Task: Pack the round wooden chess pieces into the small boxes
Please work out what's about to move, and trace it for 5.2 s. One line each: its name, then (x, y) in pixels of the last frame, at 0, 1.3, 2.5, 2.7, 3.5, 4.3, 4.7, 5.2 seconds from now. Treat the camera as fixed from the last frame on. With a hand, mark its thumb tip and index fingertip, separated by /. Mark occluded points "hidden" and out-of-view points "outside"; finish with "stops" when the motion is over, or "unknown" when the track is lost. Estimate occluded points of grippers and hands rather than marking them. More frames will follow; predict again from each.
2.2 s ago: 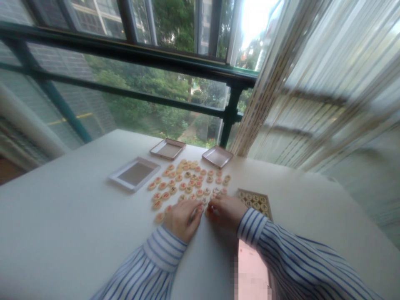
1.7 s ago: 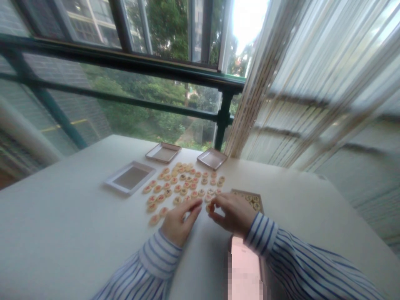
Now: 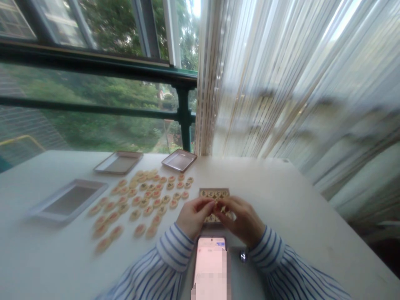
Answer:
round wooden chess piece with red character: (217, 206) (230, 213) stops
left hand: (216, 204)/(217, 203) (199, 207)/(199, 202) stops
right hand: (219, 215)/(216, 205) (232, 217)/(231, 212) (231, 218)/(230, 216) (230, 218)/(230, 216) (230, 218)/(228, 214) (231, 218)/(229, 214) (231, 219)/(229, 215) (232, 219)/(229, 211)

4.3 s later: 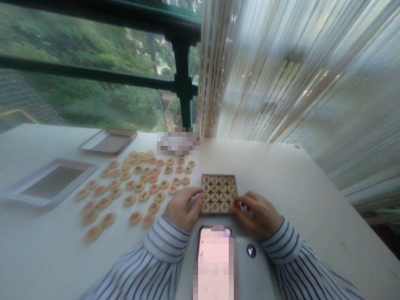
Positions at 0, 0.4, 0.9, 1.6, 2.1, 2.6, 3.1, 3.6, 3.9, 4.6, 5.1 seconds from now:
round wooden chess piece with red character: (186, 181) (186, 181) (186, 181) (186, 181) (186, 181) (186, 181) (185, 181) (184, 180) (187, 179) (212, 192) (222, 200)
left hand: (202, 196)/(203, 192) (202, 196)/(203, 192) (203, 197)/(203, 192) (204, 198)/(203, 192) (203, 199)/(203, 192) (189, 189)/(189, 180) (186, 183)/(190, 174) (185, 183)/(189, 174) (188, 183)/(189, 172) (216, 196)/(215, 182) (220, 207)/(223, 195)
right hand: (237, 209)/(235, 204) (238, 209)/(235, 204) (238, 209)/(235, 200) (242, 203)/(236, 193) (243, 203)/(235, 192) (245, 194)/(239, 188) (226, 180)/(221, 177) (221, 184)/(215, 181) (226, 187)/(219, 183) (238, 197)/(232, 192) (231, 204)/(227, 200)

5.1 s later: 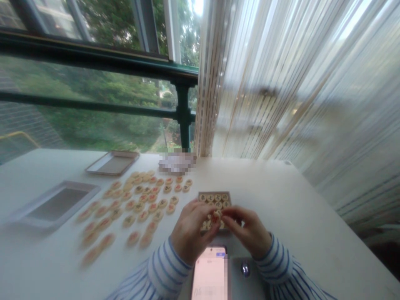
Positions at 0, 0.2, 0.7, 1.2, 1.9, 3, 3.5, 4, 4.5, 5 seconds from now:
left hand: (215, 223)/(217, 211) (215, 224)/(217, 214) (211, 223)/(213, 214) (212, 227)/(217, 221) (213, 225)/(216, 218) (211, 223)/(215, 218) (200, 214)/(201, 211) stops
right hand: (225, 220)/(221, 217) (222, 223)/(220, 219) (223, 222)/(220, 218) (223, 223)/(218, 220) (224, 223)/(219, 218) (220, 229)/(216, 217) (224, 224)/(221, 214) stops

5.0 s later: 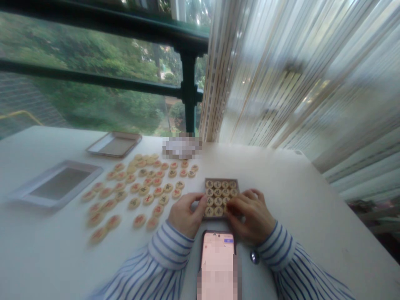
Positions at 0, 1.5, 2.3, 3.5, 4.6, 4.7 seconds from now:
right hand: (231, 214)/(229, 210) (236, 211)/(234, 206) (241, 213)/(236, 209) (245, 205)/(242, 200) (245, 204)/(239, 195) (245, 204)/(239, 195)

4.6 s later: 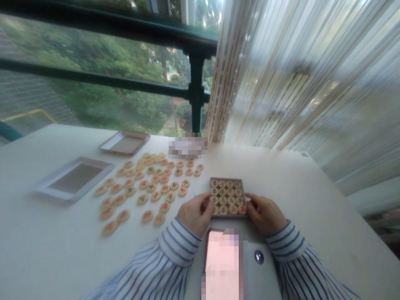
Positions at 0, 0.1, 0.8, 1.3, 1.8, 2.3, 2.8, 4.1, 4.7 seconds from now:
round wooden chess piece with red character: (110, 228) (110, 228) (110, 228) (110, 228) (110, 228) (110, 228) (111, 230) (117, 235) (150, 229)
left hand: (213, 202)/(213, 197) (213, 202)/(213, 197) (212, 201)/(212, 200) (200, 209)/(201, 207) (144, 236)/(149, 230) (105, 237)/(104, 228) (113, 234)/(110, 221) (119, 242)/(113, 229) (150, 235)/(149, 221)
right hand: (250, 204)/(243, 195) (250, 204)/(243, 195) (250, 199)/(247, 195) (242, 201)/(237, 196) (207, 215)/(200, 213) (173, 231)/(168, 228) (150, 236)/(150, 231) (157, 227)/(154, 225) (187, 222)/(181, 218)

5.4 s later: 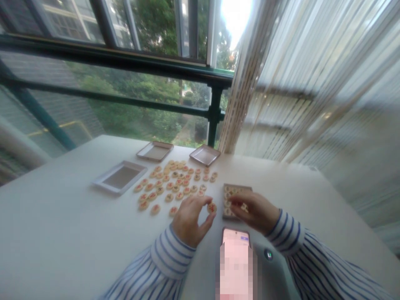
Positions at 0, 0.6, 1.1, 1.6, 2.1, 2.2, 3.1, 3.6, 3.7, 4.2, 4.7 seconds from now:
round wooden chess piece with red character: (212, 208) (229, 196) (230, 200) (235, 203) stops
left hand: (210, 213)/(212, 202) (230, 201)/(230, 191) (231, 205)/(232, 196) (233, 209)/(237, 199) (233, 210)/(233, 199) (233, 210)/(233, 200) (232, 206)/(234, 200) (231, 206)/(237, 200) (231, 207)/(236, 200) (230, 205)/(232, 199) (234, 210)/(233, 200)
right hand: (233, 209)/(228, 205) (241, 200)/(237, 198) (241, 202)/(237, 200) (239, 204)/(235, 202) (240, 203)/(237, 201) (241, 202)/(238, 200) (239, 203)/(237, 200) (240, 203)/(237, 201) (240, 204)/(237, 201) (238, 206)/(237, 203) (239, 202)/(237, 199)

